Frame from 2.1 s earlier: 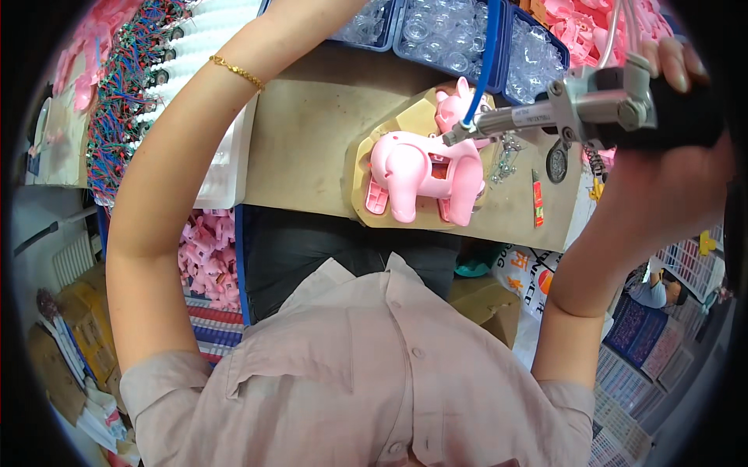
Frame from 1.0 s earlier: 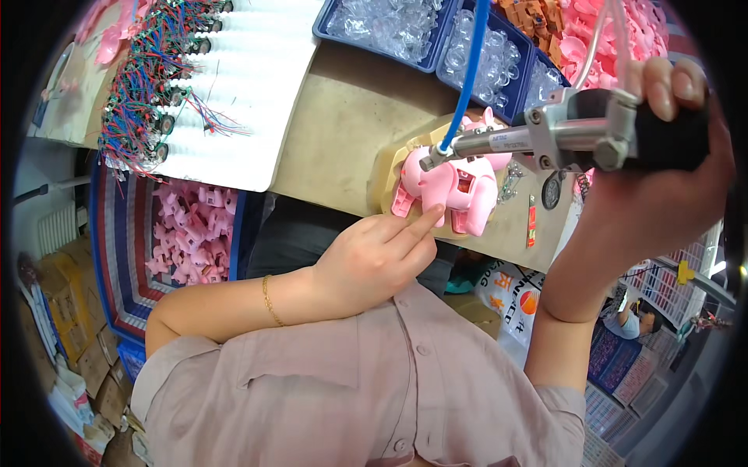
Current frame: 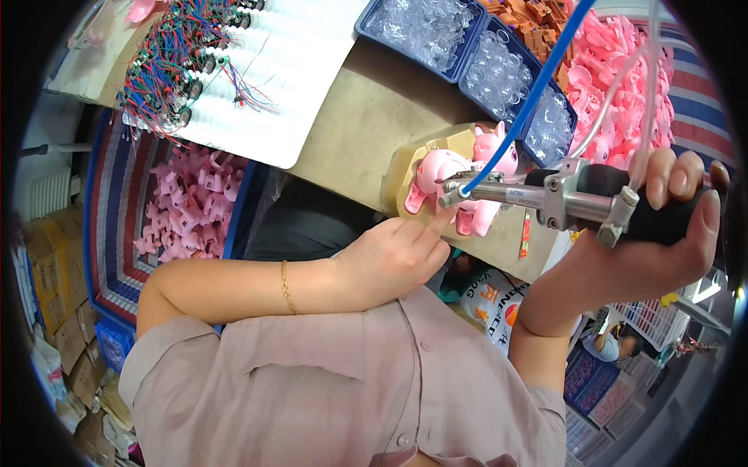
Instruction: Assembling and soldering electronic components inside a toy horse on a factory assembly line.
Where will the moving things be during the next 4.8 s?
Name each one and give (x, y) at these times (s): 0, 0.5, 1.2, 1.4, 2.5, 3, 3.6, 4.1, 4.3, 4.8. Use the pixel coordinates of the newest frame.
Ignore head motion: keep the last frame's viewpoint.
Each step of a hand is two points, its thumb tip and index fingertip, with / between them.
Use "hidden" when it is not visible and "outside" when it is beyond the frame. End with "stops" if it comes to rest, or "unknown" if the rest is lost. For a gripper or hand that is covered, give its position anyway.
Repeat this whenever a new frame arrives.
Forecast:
pneumatic screwdriver: (584, 198) (618, 105) hidden hidden (536, 92) stops
assembled pink toy horse: (460, 173) (460, 173) (453, 179) (449, 181) (454, 184) (387, 163) (371, 162) (426, 154) (425, 145) (417, 147)
left hand: (413, 253)/(418, 250) (441, 175)/(439, 168) (455, 197)/(472, 157) (443, 196)/(465, 159) (470, 205)/(472, 157) (399, 165)/(423, 168) (384, 190)/(389, 156) (469, 220)/(449, 153) (474, 210)/(451, 150) (460, 206)/(432, 139)
right hand: (713, 206)/(701, 166) (714, 160)/(698, 136) (485, 193)/(487, 184) (474, 193)/(478, 182) (522, 137)/(524, 131) (554, 163)/(554, 154) (533, 162)/(530, 151) (475, 213)/(481, 192) (481, 206)/(490, 183) (468, 197)/(474, 189)

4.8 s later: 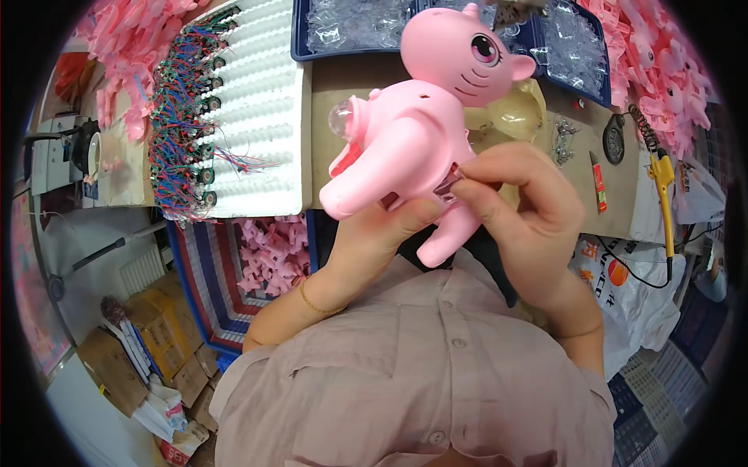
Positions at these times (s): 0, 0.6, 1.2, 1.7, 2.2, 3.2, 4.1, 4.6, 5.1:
assembled pink toy horse: (418, 134) (452, 187) (469, 227) (469, 216) (368, 219) (454, 286) (287, 257) hidden hidden
left hand: (446, 206)/(417, 126) (447, 261)/(437, 170) (422, 233)/(419, 197) (401, 234)/(452, 208) (364, 292)/(343, 194) (436, 338)/(448, 260) (293, 302)/(314, 220) (270, 294)/(273, 262) outside
right hand: (467, 184)/(470, 172) (466, 232)/(457, 139) (655, 177)/(541, 167) (500, 318)/(514, 83) (451, 280)/(470, 94) (470, 335)/(440, 272) (418, 274)/(422, 214) (625, 36)/(634, 19) unknown

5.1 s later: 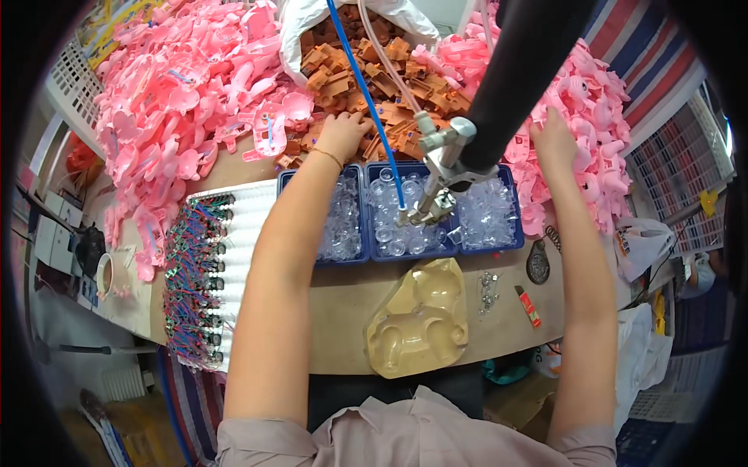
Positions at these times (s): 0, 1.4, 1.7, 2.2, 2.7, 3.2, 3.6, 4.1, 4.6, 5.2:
orange motor gearbox: hidden (410, 342) (420, 337) (403, 347) (402, 344) (427, 361) (424, 331) (443, 354) (432, 336) (439, 355)
left hand: (360, 132)/(369, 124) (407, 369)/(398, 330) (395, 336)/(421, 328) (411, 359)/(424, 347) (408, 361)/(421, 345) (435, 382)/(444, 367) (420, 368)/(408, 343) (417, 374)/(419, 350) (408, 354)/(422, 335) (415, 365)/(432, 343)
right hand: (536, 131)/(552, 118) (443, 356)/(438, 319) (459, 330)/(444, 301) (433, 348)/(432, 339) (432, 346)/(428, 332) (447, 364)/(442, 354) (453, 342)/(451, 322) (465, 355)/(460, 323) (443, 348)/(442, 337) (443, 339)/(446, 339)

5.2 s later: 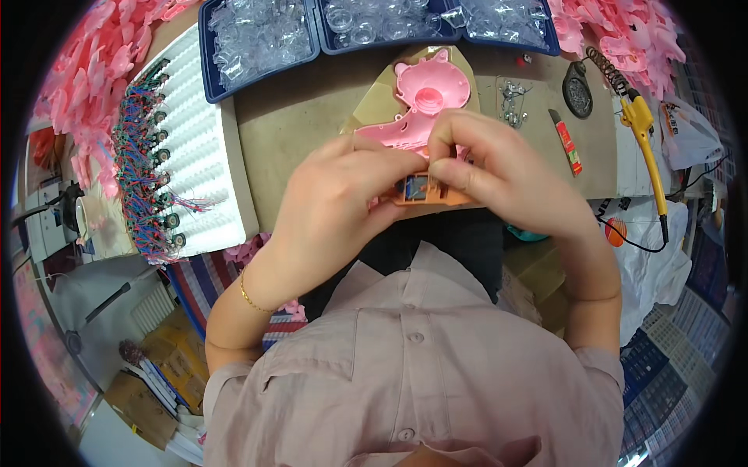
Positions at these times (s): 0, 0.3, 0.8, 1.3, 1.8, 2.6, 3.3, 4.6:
orange motor gearbox: (432, 189) (432, 174) (443, 131) (434, 130) (434, 130) (434, 126) (423, 133) (423, 133)
wire harness with speaker and LEDs: hidden hidden hidden hidden (93, 275) (420, 227) (299, 236) (337, 158)
left hand: (397, 206)/(417, 167) (405, 200)/(410, 153) (411, 194)/(377, 143) (161, 204)/(162, 205) (83, 247)/(84, 224) (423, 179)/(417, 125) (284, 129)/(309, 119) (335, 179)/(345, 161)
right hand: (435, 160)/(441, 161) (486, 108)/(487, 107) (463, 117)/(466, 74) (509, 94)/(502, 68) (525, 114)/(513, 103) (462, 111)/(460, 101) (455, 203)/(451, 155) (381, 108)/(369, 78)

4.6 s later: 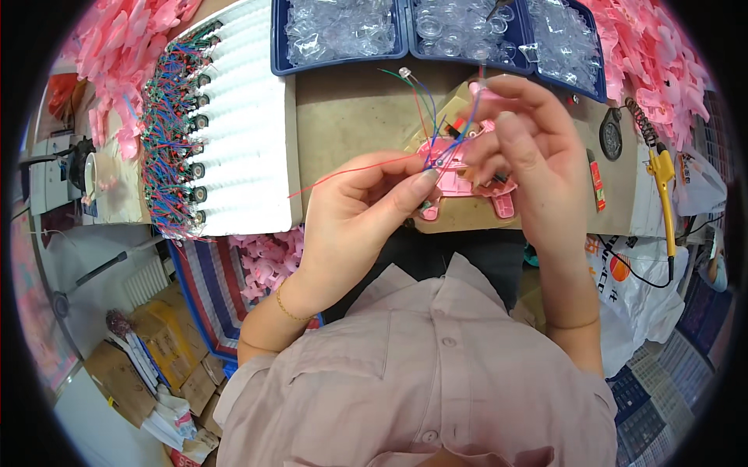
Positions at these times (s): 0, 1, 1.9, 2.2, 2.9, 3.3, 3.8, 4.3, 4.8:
wire harness with speaker and LEDs: (432, 161) (390, 158) (431, 160) (425, 170) (403, 149) (401, 151) (403, 156) (407, 174) (362, 155)
left hand: (426, 181)/(430, 165) (369, 161)/(379, 143) (414, 186)/(404, 163) (406, 169)/(413, 151) (387, 148)/(394, 125) (378, 157)/(387, 115) (380, 163)/(381, 108) (391, 165)/(400, 135) (361, 163)/(366, 152)
right hand: (493, 126)/(478, 93) (444, 180)/(447, 160) (436, 181)/(435, 158) (440, 191)/(440, 185) (466, 142)/(455, 110) (449, 96)/(443, 83) (449, 184)/(440, 156) (427, 160)/(425, 145) (575, 202)/(576, 184)

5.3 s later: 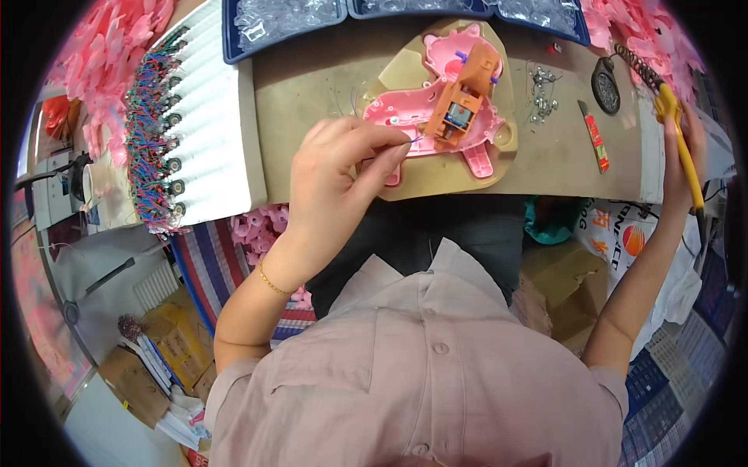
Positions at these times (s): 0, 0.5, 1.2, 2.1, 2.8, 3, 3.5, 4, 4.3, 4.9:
wire harness with speaker and LEDs: (368, 134) (370, 126) (360, 124) (360, 121) (361, 119) (357, 120) (351, 126) (369, 106) stops
yellow soldering iron: (672, 119) (573, 241) (520, 227) (535, 233) (524, 230) (545, 235) (561, 224) (558, 205) (553, 202) (569, 207)
left hand: (399, 156)/(398, 146) (432, 155)/(427, 154) (434, 153)/(426, 153) (434, 152)/(428, 154) (435, 151)/(429, 154) (433, 152)/(427, 154) (429, 158)/(431, 144) (435, 144)/(432, 136) stops
right hand: (676, 126)/(683, 109) (577, 295)/(611, 227) (532, 284)/(539, 225) (564, 271)/(525, 228) (541, 280)/(534, 227) (566, 281)/(537, 224) (591, 275)/(579, 199) (571, 288)/(608, 220) (555, 280)/(600, 226) (576, 287)/(609, 216)

